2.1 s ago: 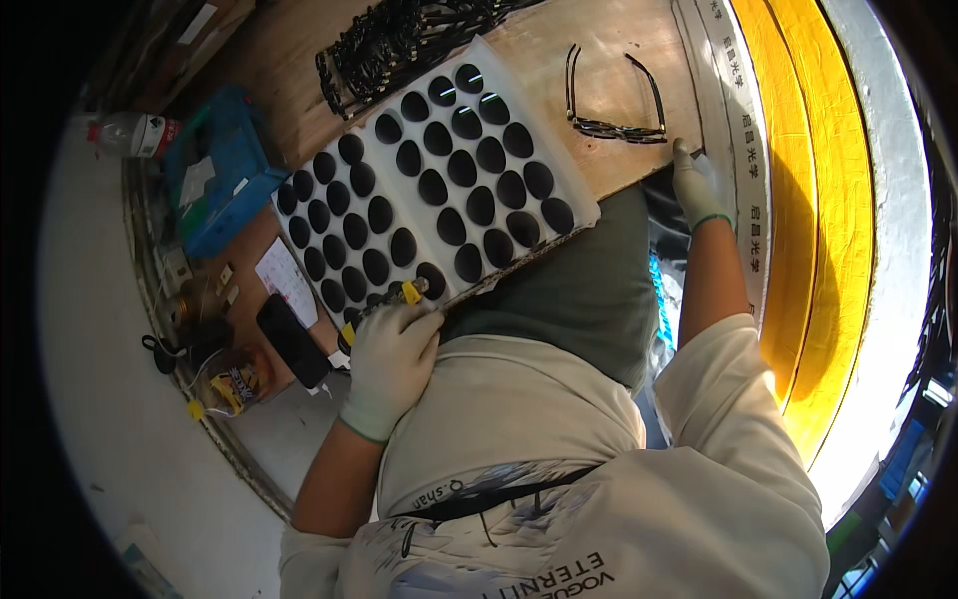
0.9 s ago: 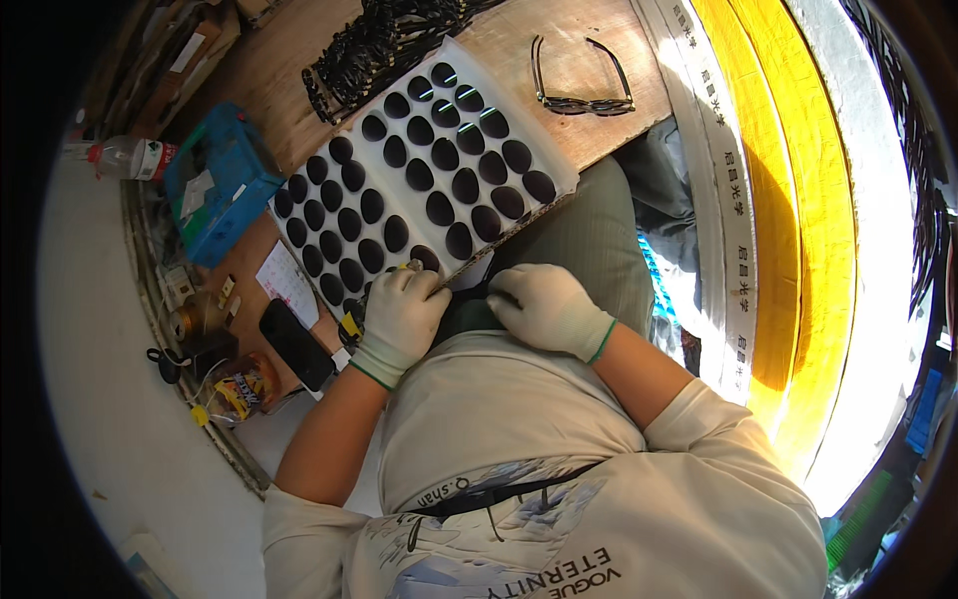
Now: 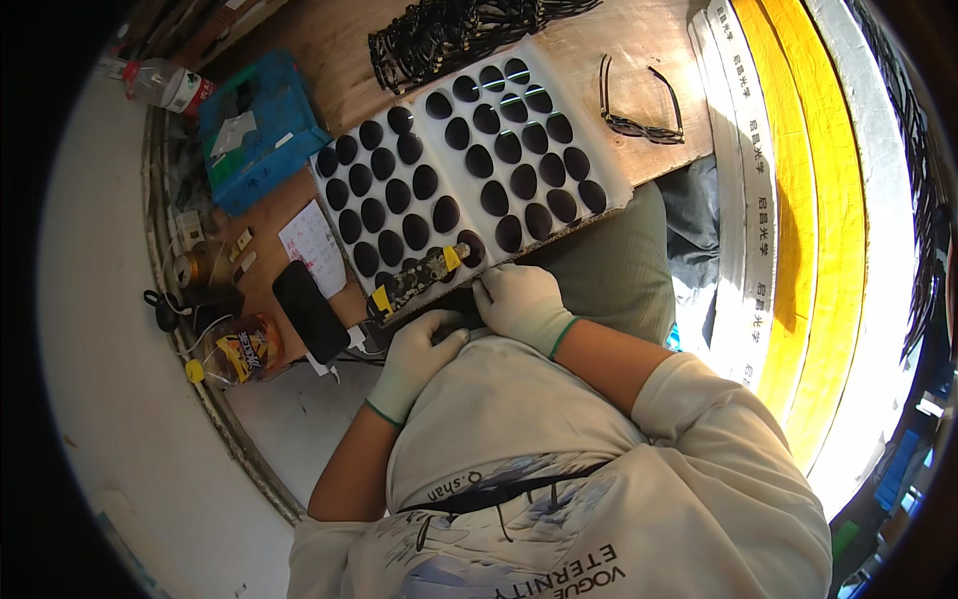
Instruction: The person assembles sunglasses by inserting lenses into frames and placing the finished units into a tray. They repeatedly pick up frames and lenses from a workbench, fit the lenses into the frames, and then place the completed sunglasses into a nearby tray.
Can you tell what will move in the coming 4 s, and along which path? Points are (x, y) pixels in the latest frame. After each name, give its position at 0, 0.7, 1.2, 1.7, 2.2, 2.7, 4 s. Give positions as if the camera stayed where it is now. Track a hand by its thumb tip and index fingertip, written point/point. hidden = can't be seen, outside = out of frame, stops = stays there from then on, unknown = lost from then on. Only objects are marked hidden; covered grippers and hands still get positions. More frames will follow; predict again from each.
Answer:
small piece of clear plastic film: hidden hidden hidden hidden hidden (525, 271) (499, 311)
left hand: (463, 335)/(455, 316) (442, 283)/(462, 283) (440, 284)/(454, 284) (438, 282)/(454, 288) (439, 282)/(452, 284) (439, 284)/(453, 285) (479, 302)/(489, 300)
right hand: (477, 286)/(494, 290) (493, 282)/(505, 286) (520, 282)/(531, 281) (518, 298)/(535, 271) (510, 278)/(523, 280) (540, 284)/(546, 286) (512, 316)/(499, 307)

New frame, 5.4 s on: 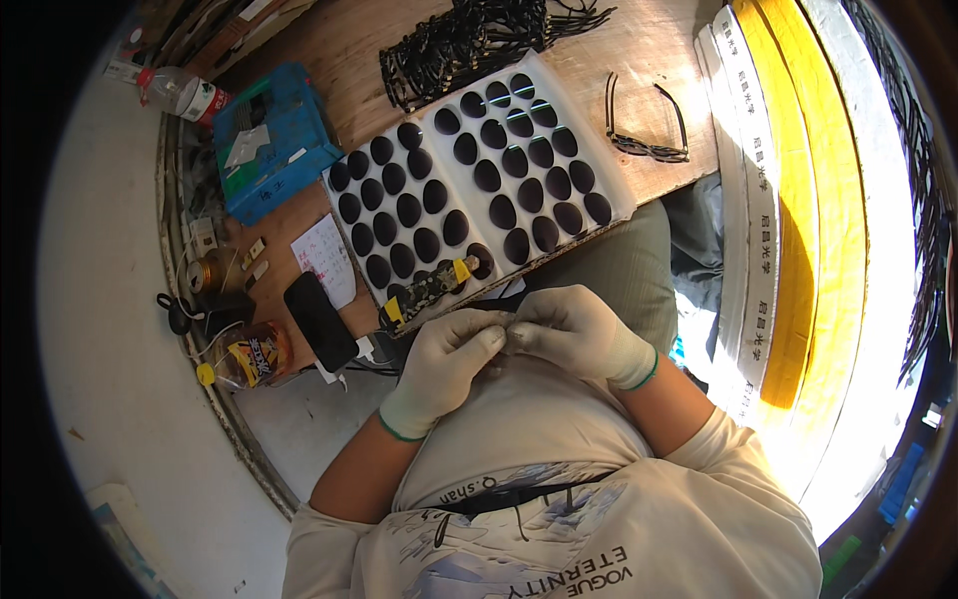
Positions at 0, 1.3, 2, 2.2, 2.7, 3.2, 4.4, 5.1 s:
small piece of clear plastic film: (507, 328) (495, 331) (497, 353) (498, 343) (498, 343) (510, 347) (507, 330) (505, 326)
left hand: (494, 330)/(510, 322) (424, 308)/(510, 324) (429, 300)/(509, 332) (468, 315)/(503, 314) (477, 315)/(499, 317) (498, 338)/(509, 337) (495, 345)/(491, 333) (462, 324)/(466, 302)
right hand: (516, 333)/(519, 339) (512, 335)/(513, 340) (523, 349)/(522, 347) (523, 347)/(526, 350) (521, 348)/(524, 345) (519, 343)/(520, 342) (517, 321)/(510, 326) (533, 316)/(522, 325)

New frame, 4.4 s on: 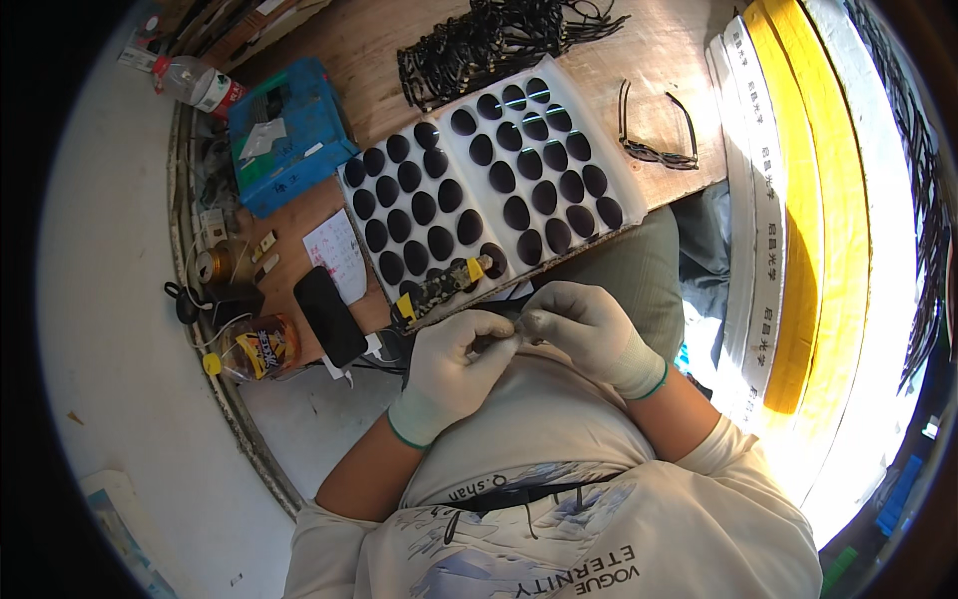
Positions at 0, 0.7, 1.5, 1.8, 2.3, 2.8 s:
left hand: (508, 343)/(504, 331) (475, 321)/(480, 299) (513, 349)/(518, 325) (507, 332)/(507, 315) (507, 332)/(511, 324) (512, 338)/(521, 324)
right hand: (530, 320)/(523, 325) (546, 315)/(534, 324) (541, 347)/(530, 321) (545, 333)/(534, 318) stops

